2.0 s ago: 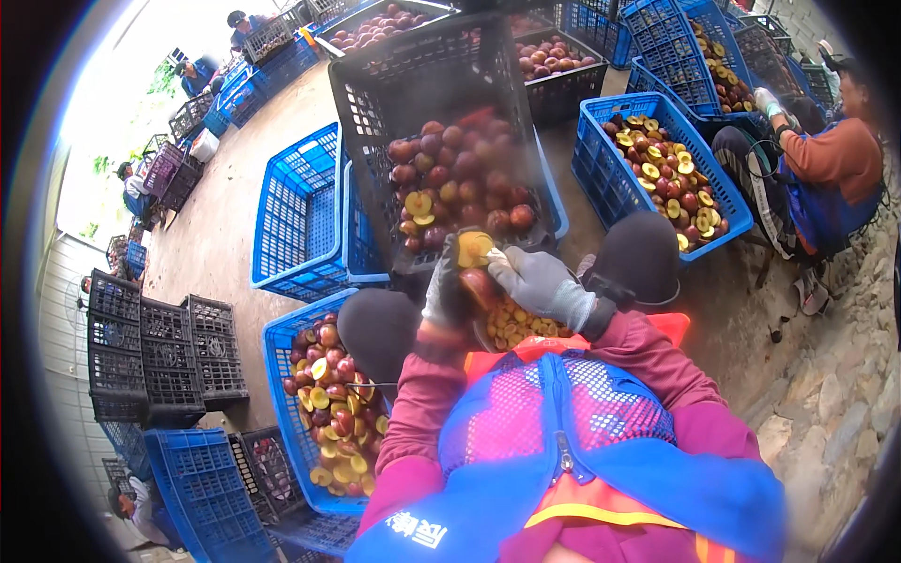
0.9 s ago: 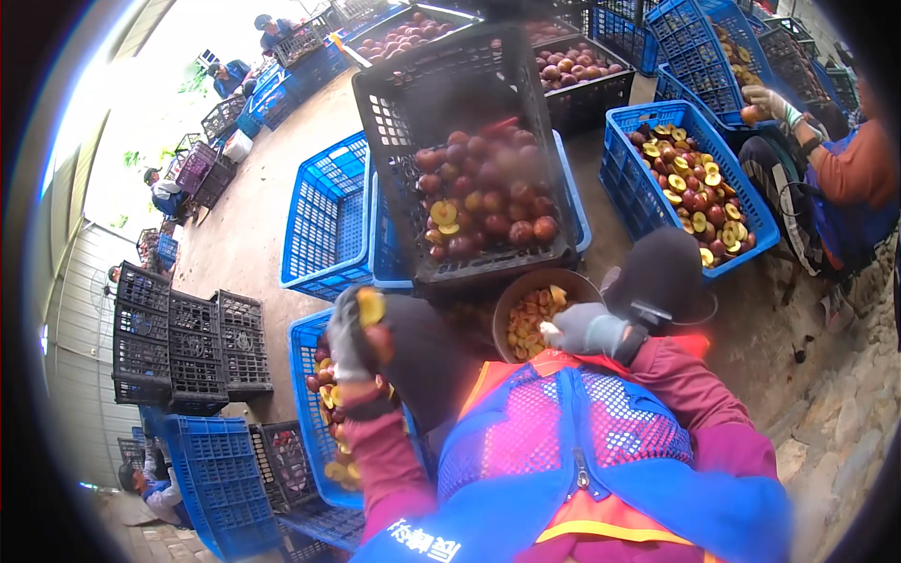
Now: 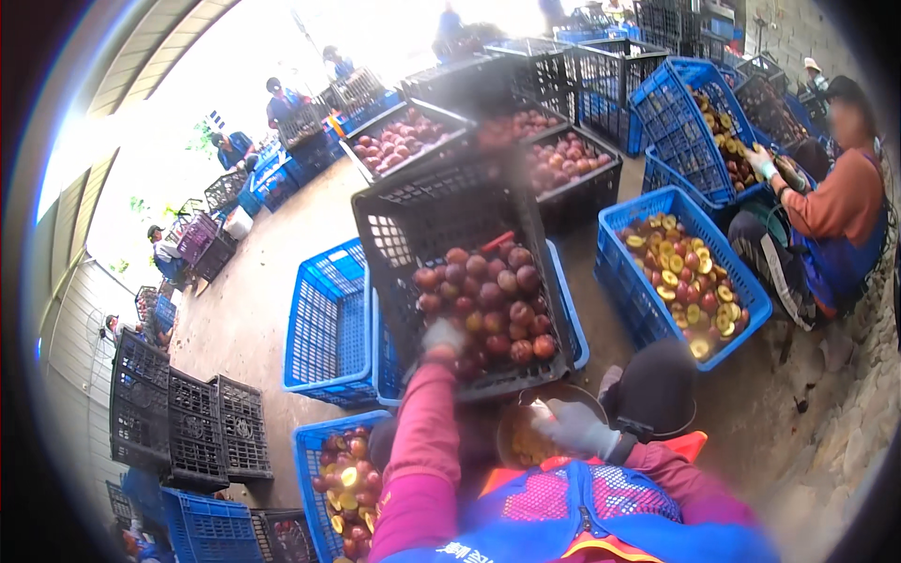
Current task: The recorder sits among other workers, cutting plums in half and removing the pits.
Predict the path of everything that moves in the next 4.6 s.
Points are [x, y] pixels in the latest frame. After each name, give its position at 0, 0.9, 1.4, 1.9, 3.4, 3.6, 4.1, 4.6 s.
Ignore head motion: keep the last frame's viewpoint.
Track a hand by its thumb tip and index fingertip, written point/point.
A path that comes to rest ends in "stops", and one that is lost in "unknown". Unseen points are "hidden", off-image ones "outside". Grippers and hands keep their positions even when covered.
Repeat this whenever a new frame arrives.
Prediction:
metal pitting tool with white handle: [539, 408] [510, 432] [511, 441] [502, 463] [538, 387] [519, 401] [519, 425] [533, 441]
cut plum halves: [453, 352] [494, 400] [493, 416] [479, 414] hidden hidden hidden hidden
cut plum halves: hidden hidden hidden hidden [476, 342] [495, 388] [505, 410] [517, 412]
left hand: [475, 331]/[456, 319] [492, 406]/[491, 390] [490, 425]/[497, 413] [448, 400]/[476, 405] [483, 334]/[486, 330] [506, 386]/[503, 371] [482, 386]/[505, 381] [497, 374]/[517, 387]
right hand: [538, 418]/[543, 411] [504, 441]/[523, 436] [507, 453]/[505, 460] [515, 478]/[520, 491] [538, 400]/[537, 392] [521, 412]/[522, 403] [514, 436]/[528, 434] [535, 434]/[537, 465]

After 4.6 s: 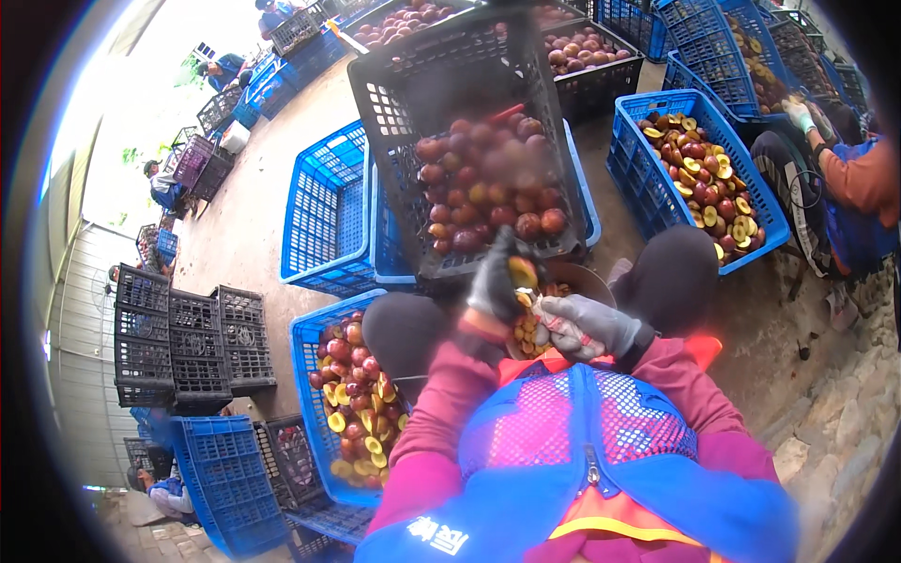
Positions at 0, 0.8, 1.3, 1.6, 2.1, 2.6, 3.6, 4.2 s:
metal pitting tool with white handle: [539, 307] [559, 255] [530, 278] [535, 296] [563, 289] [543, 297] [550, 255] [532, 285]
cut plum halves: hidden [478, 206] [516, 274] [522, 288] [436, 295] hidden hidden hidden
cut plum halves: hidden hidden hidden hidden hidden hidden [506, 225] [513, 274]
left hand: [500, 229]/[522, 246] [482, 208]/[486, 199] [522, 276]/[527, 250] [512, 274]/[532, 275] [428, 279]/[444, 274] [347, 322]/[328, 312] [505, 239]/[509, 216] [529, 277]/[515, 253]
right hand: [542, 298]/[544, 337] [551, 265]/[550, 264] [531, 286]/[540, 290] [531, 306]/[533, 320] [569, 285]/[564, 321] [544, 301]/[543, 323] [548, 265]/[543, 265] [530, 296]/[539, 296]

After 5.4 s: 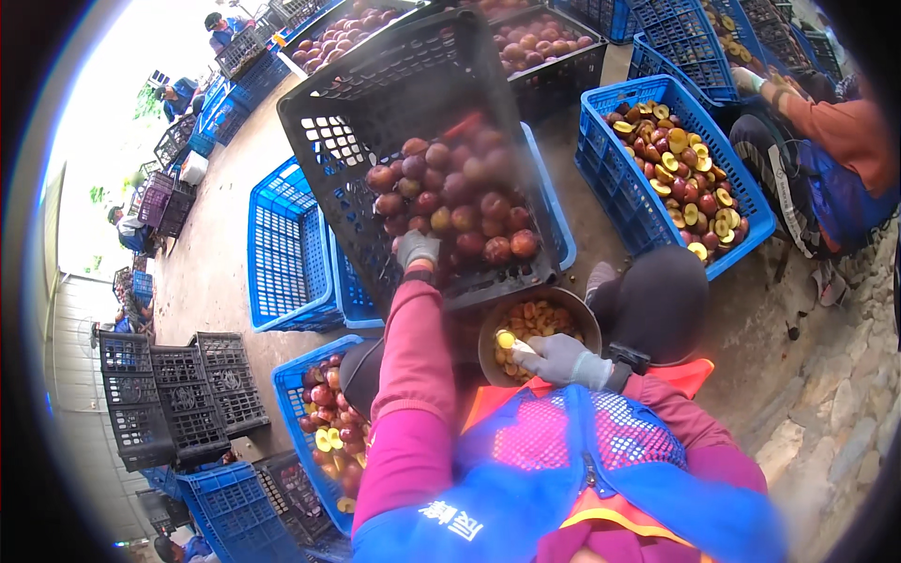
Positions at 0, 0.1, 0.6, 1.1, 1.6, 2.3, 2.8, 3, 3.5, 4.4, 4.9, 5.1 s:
metal pitting tool with white handle: [521, 346] [522, 338] [534, 342] [547, 381] [523, 382] [536, 420] [560, 426] [543, 421] [563, 374] [560, 339] [517, 350] [510, 360]
cut plum halves: hidden hidden [500, 355] [475, 367] [505, 388] [504, 396] [521, 394] [443, 372] [333, 328] hidden hidden hidden
cut plum halves: hidden hidden hidden hidden hidden hidden hidden hidden hidden hidden [446, 330] [487, 361]
left hand: [437, 236]/[421, 236] [435, 241]/[422, 241] [505, 380]/[511, 341] [458, 372]/[468, 348] [488, 395]/[506, 374] [477, 399]/[507, 365] [519, 401]/[529, 368] [424, 361]/[448, 334] [326, 320]/[325, 311] [460, 252]/[443, 241] [416, 321]/[435, 299] [508, 365]/[504, 333]
right hand: [518, 353]/[528, 360] [519, 346]/[526, 353] [533, 356]/[531, 347] [543, 392]/[556, 380] [522, 401]/[531, 391] [528, 402]/[526, 445] [551, 398]/[556, 447] [546, 400]/[539, 439] [563, 350]/[551, 379] [560, 335]/[550, 362] [518, 362]/[512, 365] [509, 375]/[512, 370]

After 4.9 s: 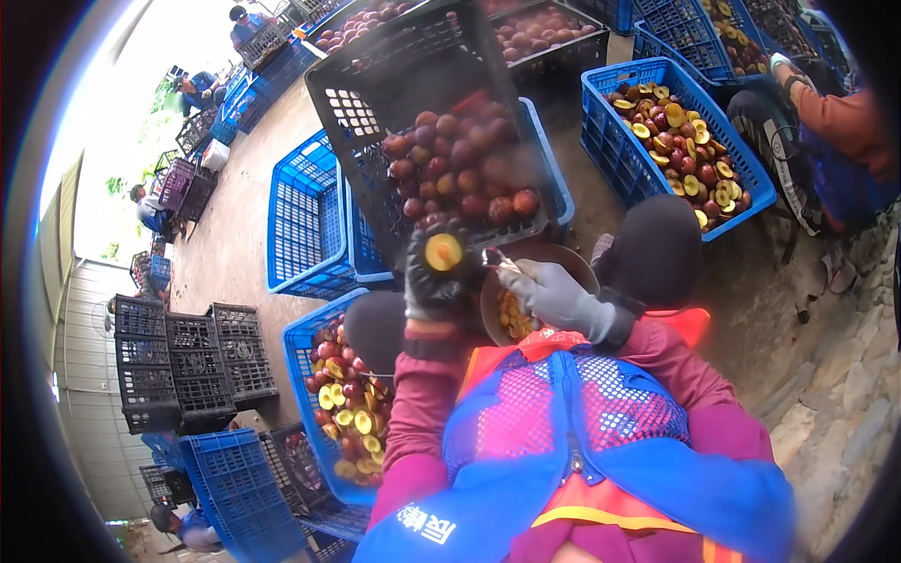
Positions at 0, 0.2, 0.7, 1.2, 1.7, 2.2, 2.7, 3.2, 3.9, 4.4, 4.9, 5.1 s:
metal pitting tool with white handle: [507, 266] [500, 276] [508, 306] [511, 336] [526, 285] [497, 240] [508, 272] [532, 325] [524, 307] [544, 291] [487, 234] [488, 254]
cut plum halves: [443, 252] [476, 268] [495, 298] [494, 315] hidden hidden hidden hidden hidden hidden hidden hidden
cut plum halves: hidden hidden hidden hidden hidden [467, 246] [493, 273] [502, 313] hidden hidden hidden hidden
cut plum halves: hidden hidden hidden hidden hidden hidden hidden hidden hidden hidden [457, 222] [466, 249]
left hand: [416, 240]/[436, 225] [495, 270]/[493, 243] [488, 274]/[506, 281] [508, 276]/[518, 303] [451, 214]/[446, 202] [446, 231]/[480, 224] [477, 264]/[494, 249] [495, 293]/[518, 280] [324, 318]/[299, 313] [470, 213]/[452, 204] [435, 221]/[459, 208] [455, 253]/[465, 230]
right hand: [507, 274]/[503, 283] [498, 287]/[503, 289] [503, 321]/[522, 316] [500, 329]/[509, 353] [520, 295]/[526, 300] [497, 249]/[509, 251] [500, 285]/[518, 281] [525, 304]/[524, 342] [525, 314]/[539, 308] [539, 293]/[555, 293] [488, 247]/[496, 244] [488, 265]/[501, 266]

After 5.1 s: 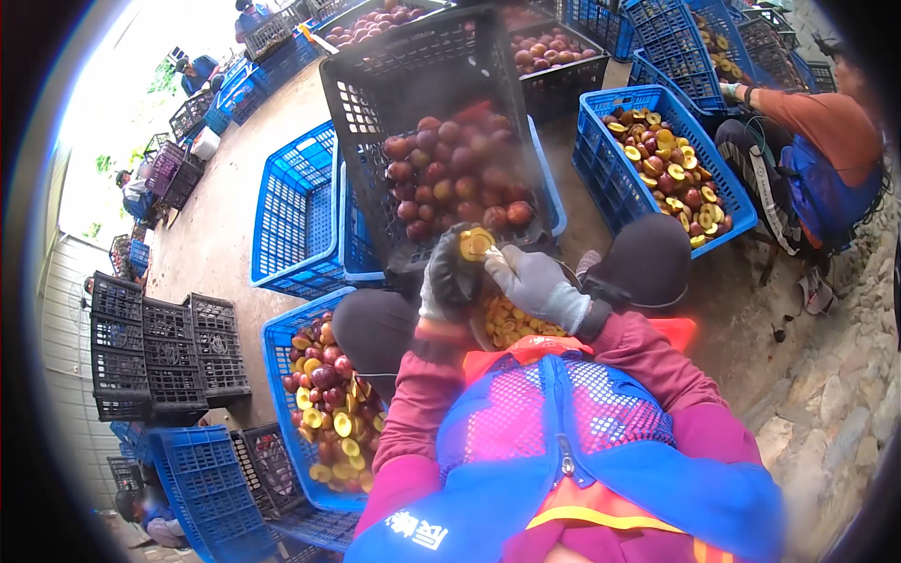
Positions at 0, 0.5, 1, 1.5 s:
metal pitting tool with white handle: [493, 253] [495, 303] [508, 316] [503, 315]
cut plum halves: [474, 245] [485, 291] [500, 300] [446, 297]
left hand: [464, 248]/[474, 227] [469, 263]/[486, 272] [506, 291]/[502, 287] [428, 287]/[452, 281]
right hand: [493, 263]/[504, 266] [494, 321]/[502, 317] [499, 322]/[506, 330] [499, 328]/[505, 338]

